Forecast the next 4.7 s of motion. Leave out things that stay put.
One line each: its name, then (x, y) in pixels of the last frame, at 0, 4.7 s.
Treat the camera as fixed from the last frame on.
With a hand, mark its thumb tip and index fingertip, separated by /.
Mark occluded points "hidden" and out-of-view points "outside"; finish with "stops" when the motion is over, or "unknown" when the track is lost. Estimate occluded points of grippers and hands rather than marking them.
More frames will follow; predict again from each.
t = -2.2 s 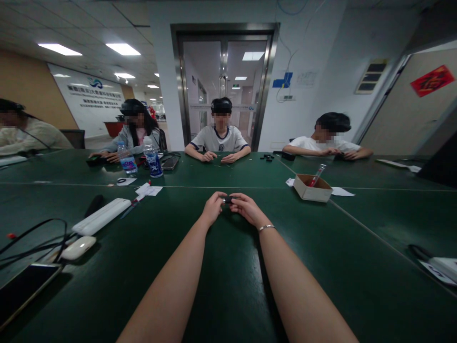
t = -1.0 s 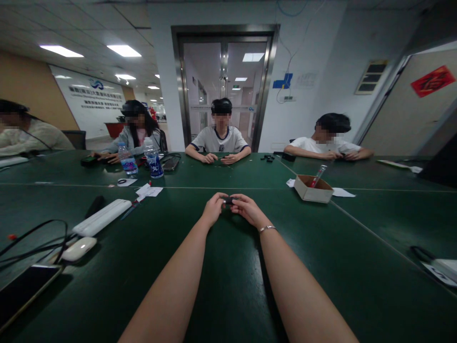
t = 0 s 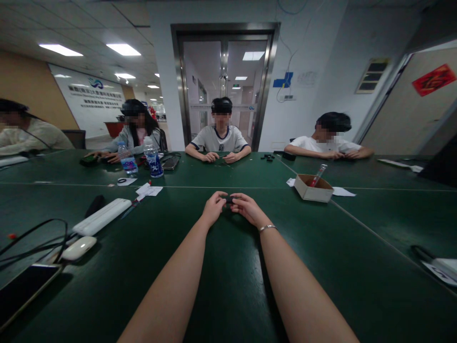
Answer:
right hand: (231, 200)/(232, 197) (220, 208)/(220, 204)

